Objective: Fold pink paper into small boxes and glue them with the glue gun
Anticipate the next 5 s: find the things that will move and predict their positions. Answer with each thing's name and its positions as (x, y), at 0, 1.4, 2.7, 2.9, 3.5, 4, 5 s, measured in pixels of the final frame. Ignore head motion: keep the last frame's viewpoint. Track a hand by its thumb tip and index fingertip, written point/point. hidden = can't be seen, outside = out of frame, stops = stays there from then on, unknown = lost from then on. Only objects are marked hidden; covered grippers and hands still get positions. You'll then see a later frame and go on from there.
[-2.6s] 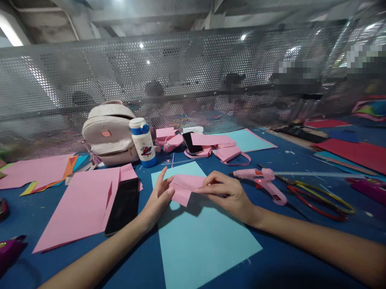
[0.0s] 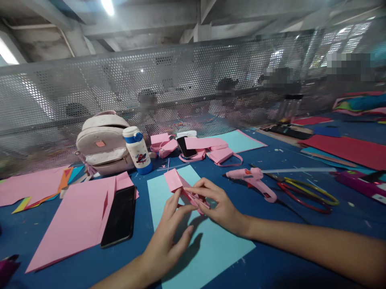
partly folded pink paper box: (183, 189) (179, 197) (188, 194) (188, 194) (188, 193) (187, 193) (191, 197)
left hand: (189, 226)/(197, 209) (178, 213)/(176, 194) (168, 210)/(181, 219) (167, 210)/(181, 220) (167, 211)/(180, 219) (167, 210)/(180, 219) (171, 215)/(184, 225)
right hand: (196, 200)/(184, 189) (194, 210)/(179, 196) (195, 197)/(188, 179) (195, 196)/(188, 180) (196, 198)/(188, 180) (196, 198)/(188, 179) (197, 203)/(191, 188)

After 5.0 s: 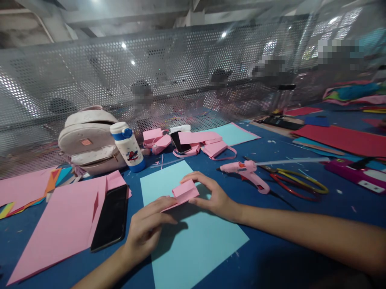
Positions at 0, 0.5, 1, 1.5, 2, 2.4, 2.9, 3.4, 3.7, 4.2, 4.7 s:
partly folded pink paper box: (183, 194) (185, 194) (185, 194) (184, 196) (184, 200) (186, 202) (186, 203) (184, 204) (185, 206) stops
left hand: (162, 215)/(176, 224) (165, 219)/(180, 226) (165, 217)/(178, 223) (166, 208)/(172, 209) (167, 211)/(174, 210) (166, 211)/(180, 209) (166, 211)/(184, 210) (172, 219)/(190, 207) (174, 224)/(195, 207) (175, 228)/(196, 212) (177, 231)/(196, 213)
right hand: (189, 201)/(183, 184) (189, 202)/(184, 184) (190, 202)/(185, 185) (193, 200)/(184, 188) (191, 208)/(186, 196) (189, 213)/(183, 196) (189, 213)/(183, 196) (190, 210)/(184, 191) (190, 212)/(185, 191) (190, 214)/(184, 193) (190, 215)/(184, 194)

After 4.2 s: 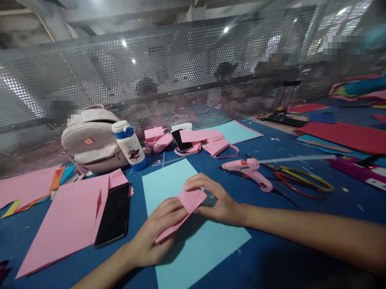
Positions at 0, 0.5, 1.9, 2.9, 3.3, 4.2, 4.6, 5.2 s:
partly folded pink paper box: (187, 206) (187, 206) (187, 209) (187, 209) (186, 204) (182, 199) (182, 198) (180, 195)
left hand: (177, 226)/(198, 210) (179, 229)/(198, 211) (182, 237)/(200, 213) (183, 237)/(200, 209) (175, 228)/(192, 206) (167, 214)/(186, 203) (167, 215)/(186, 202) (169, 213)/(183, 196)
right hand: (192, 212)/(186, 191) (192, 213)/(186, 192) (194, 217)/(185, 194) (196, 216)/(185, 193) (196, 209)/(185, 187) (198, 192)/(186, 178) (198, 191)/(186, 177) (199, 187)/(186, 174)

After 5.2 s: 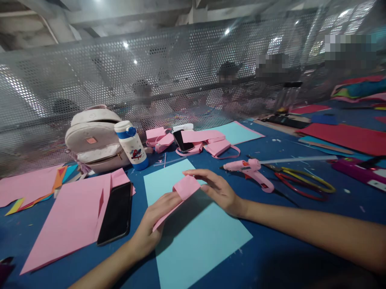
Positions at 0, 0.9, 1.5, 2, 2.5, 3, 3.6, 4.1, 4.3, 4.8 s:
partly folded pink paper box: (183, 194) (180, 189) (175, 179) (178, 182) (177, 183) (177, 182) (181, 188) stops
left hand: (171, 211)/(185, 195) (171, 210)/(185, 193) (166, 199)/(178, 184) (173, 202)/(184, 185) (167, 203)/(180, 188) (170, 203)/(180, 187) (177, 210)/(190, 193) (170, 208)/(186, 193) (170, 209)/(185, 192) (171, 210)/(188, 196)
right hand: (202, 186)/(189, 174) (197, 180)/(195, 178) (193, 171)/(194, 175) (190, 178)/(193, 178) (196, 173)/(197, 177) (195, 177)/(197, 181) (194, 191)/(195, 192) (194, 192)/(195, 193) (193, 195)/(194, 195) (192, 195)/(190, 195)

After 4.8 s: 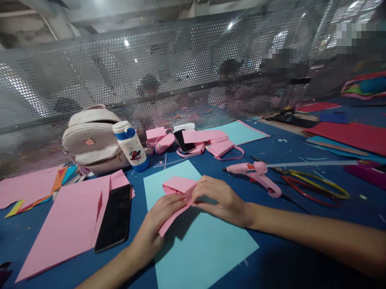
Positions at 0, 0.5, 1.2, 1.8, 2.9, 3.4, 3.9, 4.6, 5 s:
partly folded pink paper box: (180, 197) (180, 197) (180, 197) (180, 194) (175, 189) (175, 188) (181, 195) (181, 198) (181, 199)
left hand: (171, 219)/(189, 204) (169, 222)/(189, 204) (168, 222)/(189, 203) (167, 217)/(187, 200) (162, 207)/(177, 193) (162, 204)/(176, 192) (173, 219)/(186, 201) (171, 222)/(191, 206) (172, 221)/(193, 206)
right hand: (193, 203)/(192, 203) (194, 201)/(192, 203) (194, 201)/(196, 203) (196, 201)/(199, 201) (199, 186)/(202, 185) (205, 182)/(208, 181) (193, 204)/(197, 201) (193, 206)/(194, 203) (194, 203)/(195, 206)

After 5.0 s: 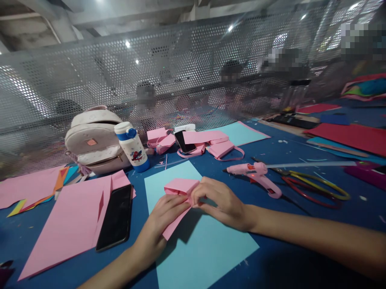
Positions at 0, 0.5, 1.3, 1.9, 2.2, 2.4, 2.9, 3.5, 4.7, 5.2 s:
partly folded pink paper box: (182, 198) (181, 199) (181, 198) (179, 195) (180, 195) (180, 196) (181, 198) (180, 197) (174, 186) (171, 183)
left hand: (173, 221)/(193, 206) (173, 225)/(192, 206) (171, 224)/(192, 205) (166, 217)/(185, 200) (168, 216)/(185, 200) (169, 219)/(187, 201) (171, 226)/(191, 204) (169, 221)/(188, 199) (165, 206)/(176, 191) (159, 201)/(171, 187)
right hand: (195, 202)/(196, 206) (195, 205)/(195, 209) (195, 204)/(194, 206) (198, 198)/(199, 200) (199, 197)/(198, 200) (195, 203)/(195, 202) (195, 205)/(193, 208) (197, 199)/(199, 200) (192, 190)/(196, 191) (193, 180)/(197, 186)

